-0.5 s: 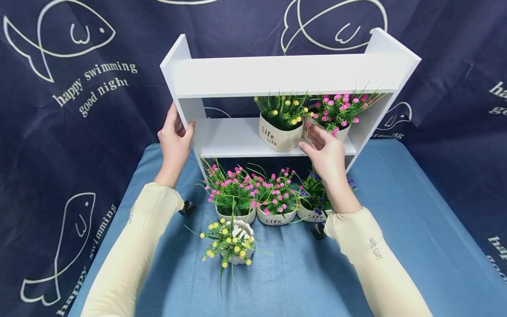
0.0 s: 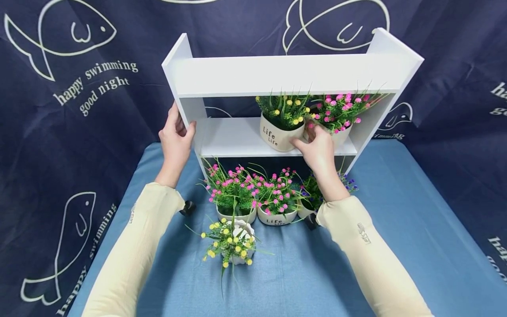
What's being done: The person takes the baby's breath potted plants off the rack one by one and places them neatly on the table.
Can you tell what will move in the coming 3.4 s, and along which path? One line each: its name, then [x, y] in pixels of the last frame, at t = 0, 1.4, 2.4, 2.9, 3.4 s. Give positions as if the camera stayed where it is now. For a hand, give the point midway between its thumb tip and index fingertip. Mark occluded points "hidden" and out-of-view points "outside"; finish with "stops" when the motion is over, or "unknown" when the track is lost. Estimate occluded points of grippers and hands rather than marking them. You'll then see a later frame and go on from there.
yellow flowers in cream oval Life pot: [283, 124] [282, 125] [283, 139] [289, 153] [299, 173]
right hand: [301, 133] [295, 131] [295, 147] [303, 162] [312, 190]

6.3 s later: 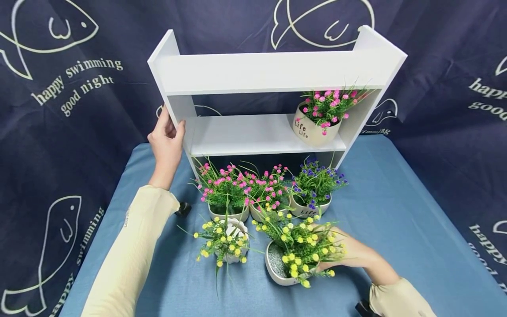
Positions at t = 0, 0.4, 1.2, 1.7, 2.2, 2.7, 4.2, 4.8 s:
yellow flowers in cream oval Life pot: [295, 252] [286, 245] [280, 234] [276, 232] stops
right hand: [313, 252] [301, 246] [297, 239] [293, 233] [296, 234] [311, 232] [346, 164] [343, 135]

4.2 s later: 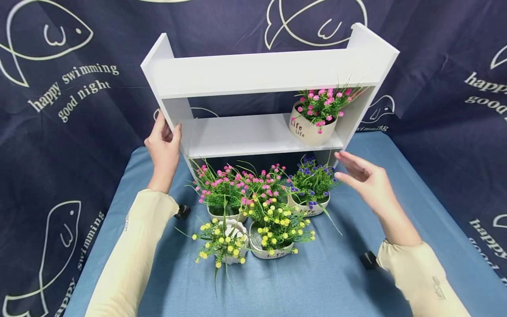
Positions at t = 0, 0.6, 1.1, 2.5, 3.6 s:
pink flowers in cream oval Life pot: [315, 118] [315, 118] [316, 118] [316, 125] [328, 147]
right hand: [342, 162] [338, 133] [331, 125] [326, 133] [334, 152]

